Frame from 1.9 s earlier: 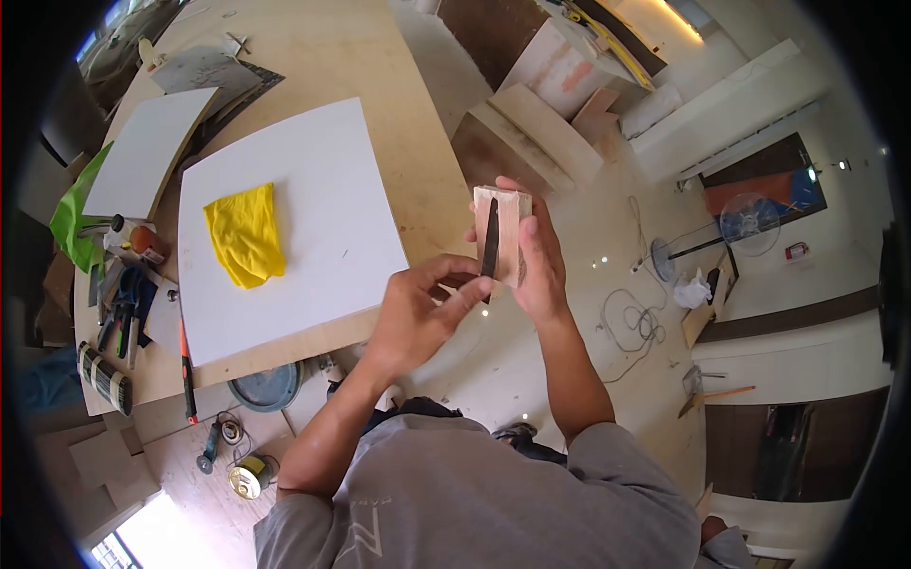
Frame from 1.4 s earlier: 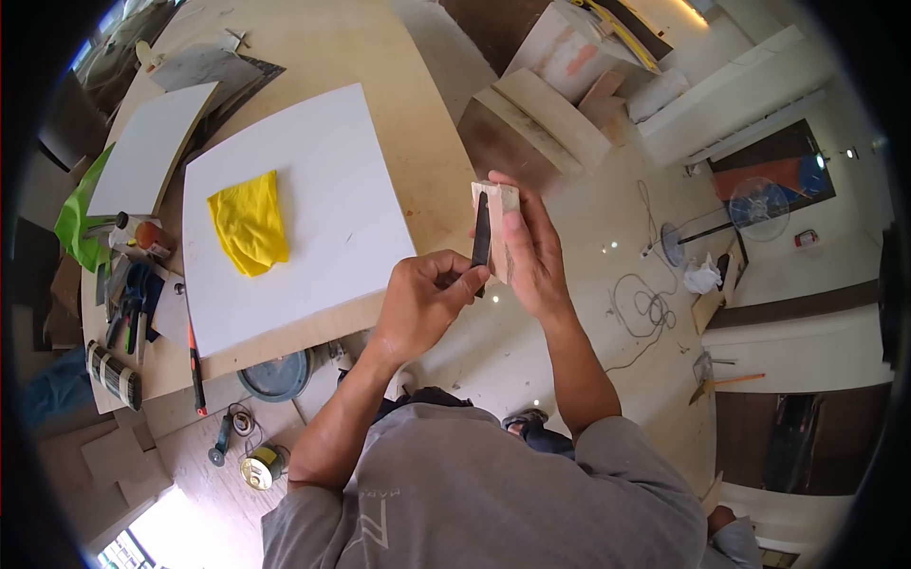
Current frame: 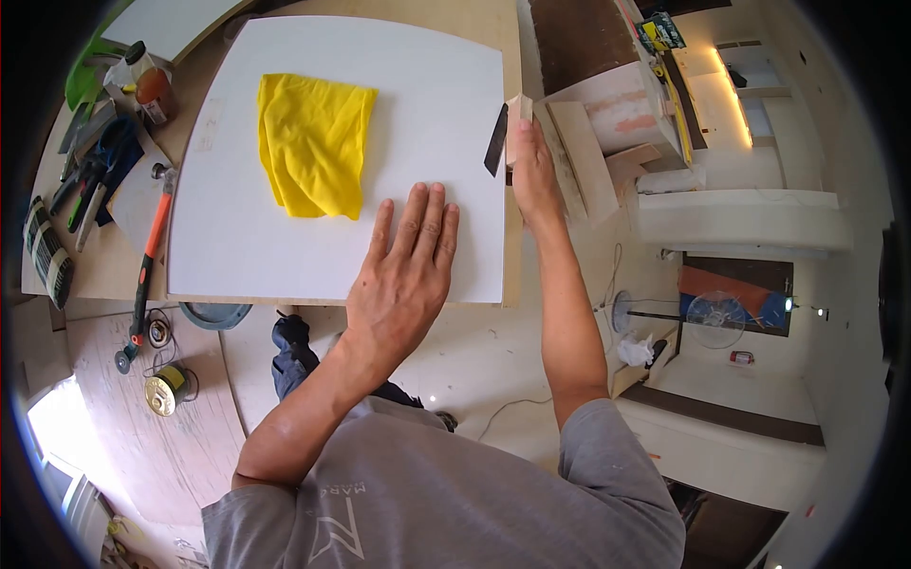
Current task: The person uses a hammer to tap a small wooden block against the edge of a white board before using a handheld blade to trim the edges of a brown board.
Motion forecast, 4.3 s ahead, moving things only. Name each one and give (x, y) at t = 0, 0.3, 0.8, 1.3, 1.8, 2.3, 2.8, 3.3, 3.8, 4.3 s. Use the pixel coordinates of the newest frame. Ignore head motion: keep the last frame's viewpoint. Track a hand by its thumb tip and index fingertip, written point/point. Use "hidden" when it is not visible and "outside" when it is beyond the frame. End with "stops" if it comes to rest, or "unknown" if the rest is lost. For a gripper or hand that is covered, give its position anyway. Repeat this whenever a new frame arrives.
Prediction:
small wooden block with black blade: (512, 131) (513, 133) (512, 142) (510, 170) (524, 99) (508, 45) (507, 50) (512, 71) (512, 97) (512, 127)
square board with white and brown faces: (346, 156) (343, 158) (345, 164) (346, 170) (329, 153) (314, 139) (317, 142) (332, 147) (344, 157) (341, 163)
right hand: (527, 120)/(518, 107) (527, 122)/(518, 107) (525, 132)/(518, 114) (524, 160)/(516, 137) (539, 84)/(524, 83) (516, 26)/(497, 40) (516, 33)/(498, 45) (519, 58)/(505, 61) (520, 87)/(509, 86) (520, 115)/(515, 105)

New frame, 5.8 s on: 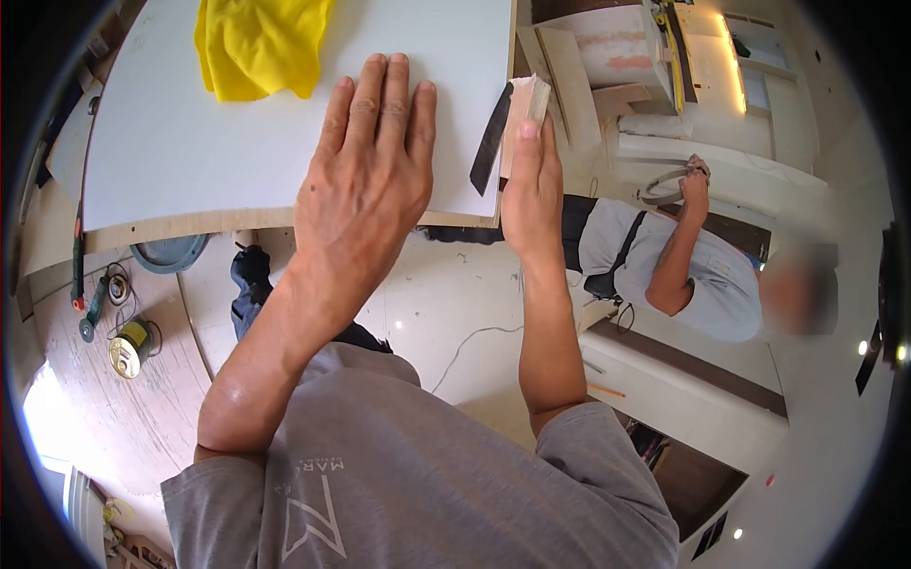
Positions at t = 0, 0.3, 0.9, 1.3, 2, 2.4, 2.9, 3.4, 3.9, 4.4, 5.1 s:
small wooden block with black blade: (517, 125) (516, 155) (516, 193) (510, 202) (499, 256) (525, 272) (573, 215) (550, 70) (591, 75) (498, 96) (628, 160)
square board with white and brown faces: (292, 60) (294, 64) (296, 63) (291, 63) (308, 42) (316, 36) (341, 10) (317, 38) hidden hidden (796, 45)
yellow cloth: (262, 40) (262, 40) (262, 40) (262, 40) (262, 40) (262, 40) (262, 40) (262, 40) hidden (264, 102) (264, 102)
left hand: (395, 148)/(415, 87) (398, 150)/(417, 92) (398, 155)/(423, 93) (395, 155)/(417, 93) (390, 157)/(432, 84) (380, 161)/(432, 86) unknown
right hand: (534, 120)/(525, 91) (534, 154)/(518, 123) (535, 193)/(522, 156) (525, 204)/(513, 166) (520, 259)/(513, 207) (515, 291)/(543, 245) (608, 232)/(570, 183) (589, 71)/(547, 44) (644, 92)/(576, 16) (527, 103)/(486, 45) (639, 132)/(613, 97)

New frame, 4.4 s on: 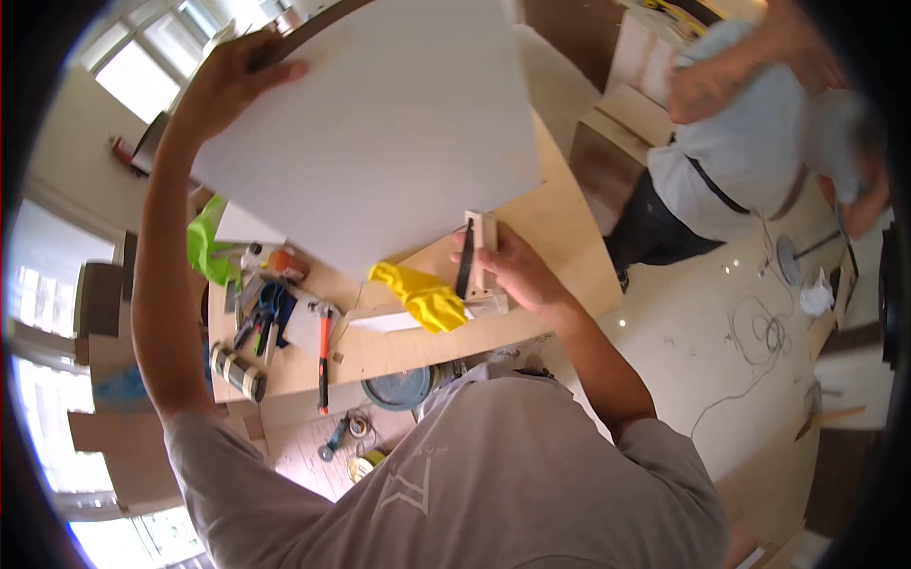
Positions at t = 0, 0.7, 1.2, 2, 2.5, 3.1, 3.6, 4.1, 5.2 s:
small wooden block with black blade: (478, 252) (649, 192) (603, 212) (539, 274) (550, 276) (535, 267) (563, 266) (532, 243) (487, 108)
square board with white and brown faces: (382, 135) (443, 134) (404, 191) (442, 238) (432, 243) (416, 232) (419, 235) (423, 230) (430, 236)
left hand: (302, 68)/(281, 55) (306, 137)/(296, 79) (271, 145)/(264, 108) (389, 265)/(392, 254) (391, 251)/(397, 240) (387, 289)/(398, 276) (425, 306)/(444, 293) (425, 377)/(440, 382) (435, 135)/(429, 138)
right hand: (478, 252)/(467, 226) (636, 165)/(605, 156) (628, 205)/(584, 189) (529, 280)/(544, 259) (541, 283)/(552, 262) (525, 277)/(538, 257) (556, 267)/(560, 253) (517, 257)/(548, 228) (478, 91)/(482, 97)

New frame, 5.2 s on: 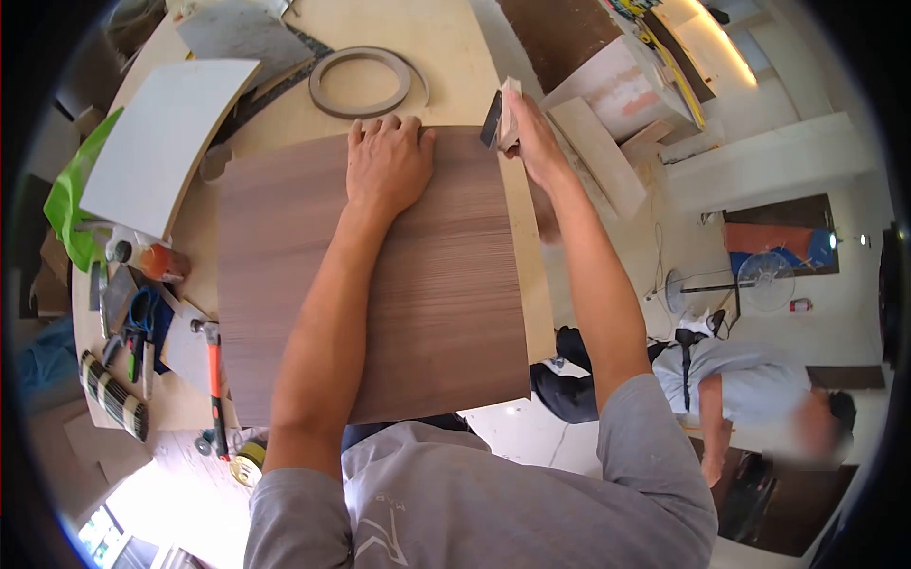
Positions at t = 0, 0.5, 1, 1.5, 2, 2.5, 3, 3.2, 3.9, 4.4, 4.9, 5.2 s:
small wooden block with black blade: (504, 115) (491, 110) (493, 114) (494, 118) (494, 118) (494, 120) (497, 130) (497, 135) (507, 175) (513, 209) (518, 246) (522, 267)
right hand: (509, 93)/(499, 96) (496, 89)/(479, 99) (498, 96)/(481, 103) (497, 97)/(481, 103) (498, 98)/(479, 104) (499, 103)/(481, 111) (501, 114)/(487, 112) (503, 118)/(485, 120) (512, 157)/(496, 153) (520, 191)/(511, 174) (528, 232)/(517, 209) (531, 258)/(522, 228)

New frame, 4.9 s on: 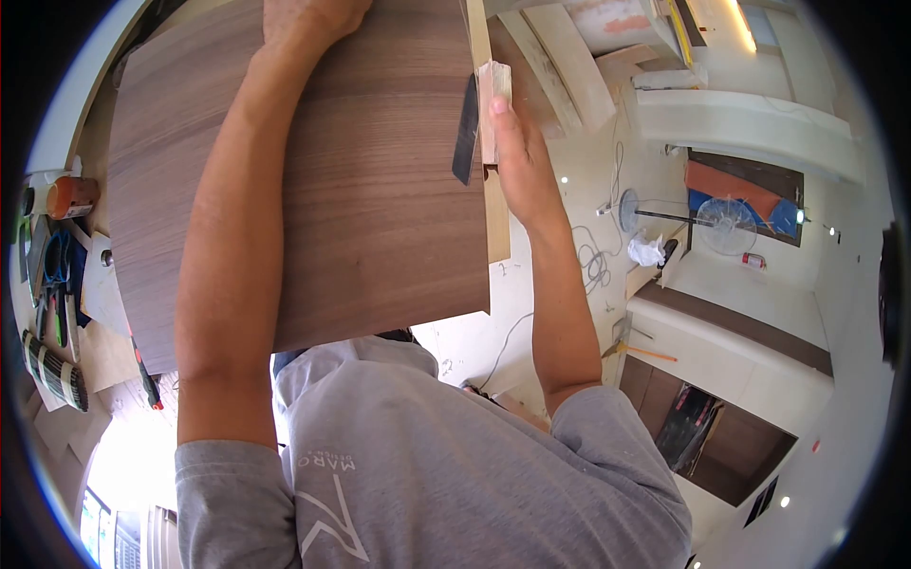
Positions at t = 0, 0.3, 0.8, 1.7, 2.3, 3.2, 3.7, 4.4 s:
small wooden block with black blade: (485, 117) (488, 144) (493, 216) (499, 243) (476, 3) (480, 33) (487, 101) (482, 5)
right hand: (502, 97)/(487, 74) (504, 129)/(491, 98) (509, 206)/(505, 153) (519, 238)/(512, 184) outside (493, 11)/(476, 4) (502, 80)/(493, 53) outside

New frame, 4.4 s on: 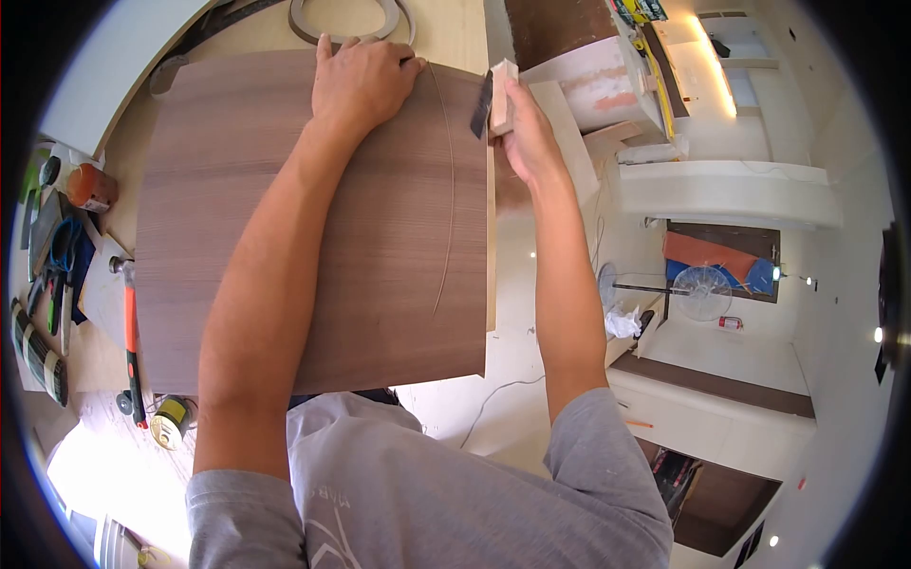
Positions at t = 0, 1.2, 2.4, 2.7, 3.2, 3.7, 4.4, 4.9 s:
small wooden block with black blade: (497, 100) (490, 69) (494, 124) (494, 141) (495, 197) (495, 247) (496, 302) (495, 318)
right hand: (512, 78)/(490, 74) (501, 48)/(484, 54) (507, 106)/(504, 92) (507, 123)/(499, 107) (512, 182)/(499, 158) (511, 237)/(507, 199) (510, 295)/(507, 251) (515, 310)/(508, 264)

